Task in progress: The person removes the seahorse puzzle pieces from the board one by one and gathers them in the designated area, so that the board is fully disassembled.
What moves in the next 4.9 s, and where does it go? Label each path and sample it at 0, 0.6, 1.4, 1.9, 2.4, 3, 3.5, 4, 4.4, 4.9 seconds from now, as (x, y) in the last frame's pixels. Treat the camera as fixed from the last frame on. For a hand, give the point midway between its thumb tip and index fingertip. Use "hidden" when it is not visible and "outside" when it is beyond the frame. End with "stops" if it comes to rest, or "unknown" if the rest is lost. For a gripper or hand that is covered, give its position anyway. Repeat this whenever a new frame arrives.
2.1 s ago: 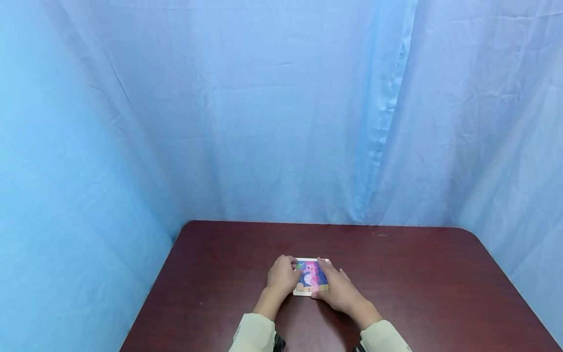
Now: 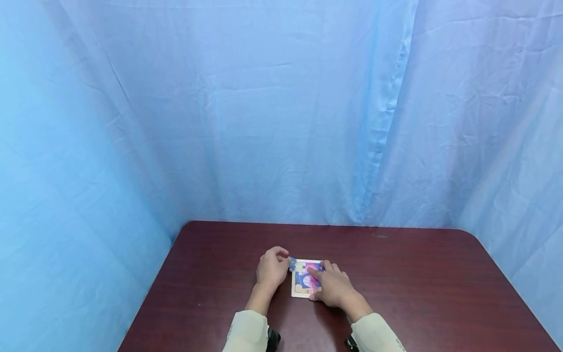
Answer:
blue-green corner puzzle piece: (292, 264) (265, 265) (254, 264) stops
blue and white edge puzzle piece: (301, 279) (301, 279) (301, 279) (301, 279) (301, 279) (301, 279) (302, 279) (302, 280) (299, 279) (285, 278)
left hand: (293, 256) (269, 257) (256, 255) (268, 253) (294, 264) (302, 274) (302, 274) (301, 277) (300, 276) (286, 274)

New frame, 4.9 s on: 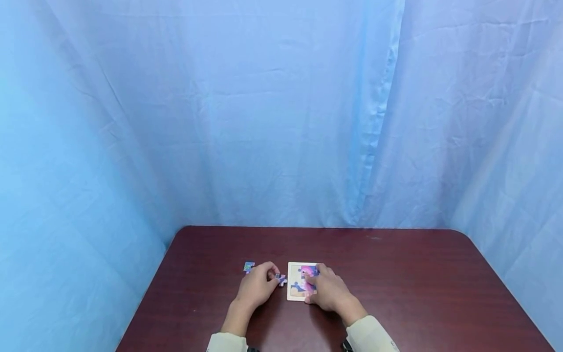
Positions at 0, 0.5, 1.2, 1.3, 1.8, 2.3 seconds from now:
blue and white edge puzzle piece: (281, 280) (262, 283) (248, 280) stops
left hand: (282, 276) (265, 277) (248, 273) stops

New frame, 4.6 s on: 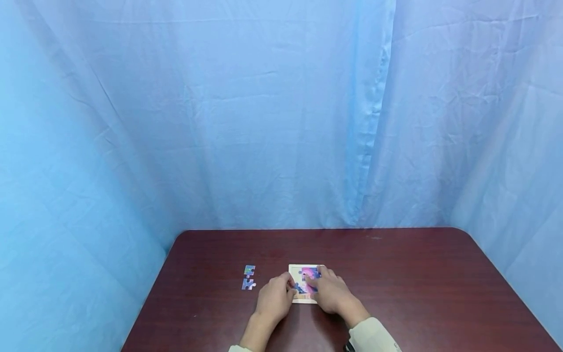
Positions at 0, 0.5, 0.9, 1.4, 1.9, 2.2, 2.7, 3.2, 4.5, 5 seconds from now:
blue and peach corner puzzle piece: (298, 291) (288, 291) (274, 295) (253, 300) (247, 299) stops
left hand: (298, 288) (290, 286) (277, 288) (256, 291) (246, 292) (244, 294) (246, 285) (278, 284) (304, 272) (305, 270)

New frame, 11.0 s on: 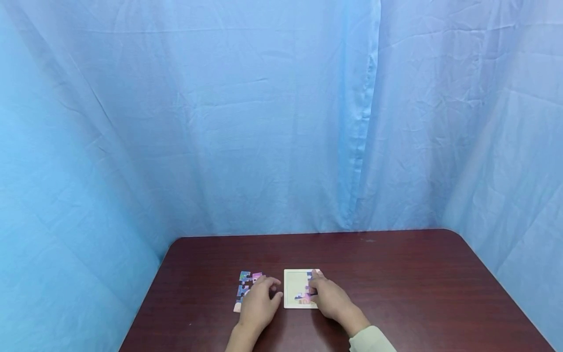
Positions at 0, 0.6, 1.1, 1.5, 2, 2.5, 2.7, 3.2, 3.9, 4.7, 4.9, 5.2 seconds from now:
pink and peach edge puzzle piece: (304, 300) (304, 300) (304, 300) (305, 298) (304, 296) (301, 294) (299, 295) (273, 300) (257, 305) (253, 308) stops
left hand: (285, 287) (306, 293) (308, 296) (307, 296) (307, 295) (306, 293) (304, 291) (277, 294) (260, 300) (294, 296) (296, 299) (293, 305)
right hand: (315, 295) (319, 295) (318, 295) (318, 295) (319, 295) (319, 296) (319, 296) (319, 296) (320, 296) (317, 295) (317, 290) (319, 284)

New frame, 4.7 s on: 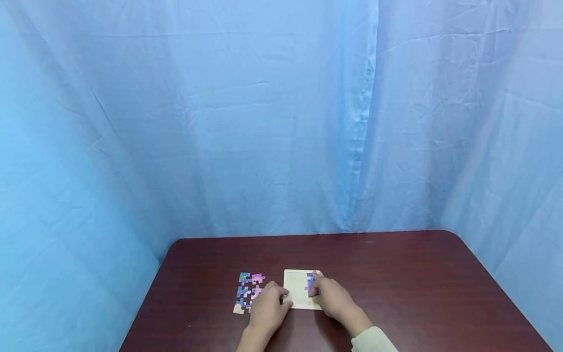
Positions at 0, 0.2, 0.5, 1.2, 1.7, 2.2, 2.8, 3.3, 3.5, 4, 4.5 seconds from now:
purple-blue corner puzzle piece: (310, 277) (310, 277) (310, 277) (310, 277) (310, 277) (312, 279) (311, 278) (303, 274) (294, 275) (275, 278) (270, 281)
left hand: (294, 297) (296, 300) (293, 306) (294, 301) (311, 281) (312, 279) (311, 279) (304, 274) (294, 275) (276, 279) (270, 281)
right hand: (316, 296) (316, 290) (319, 285) stops

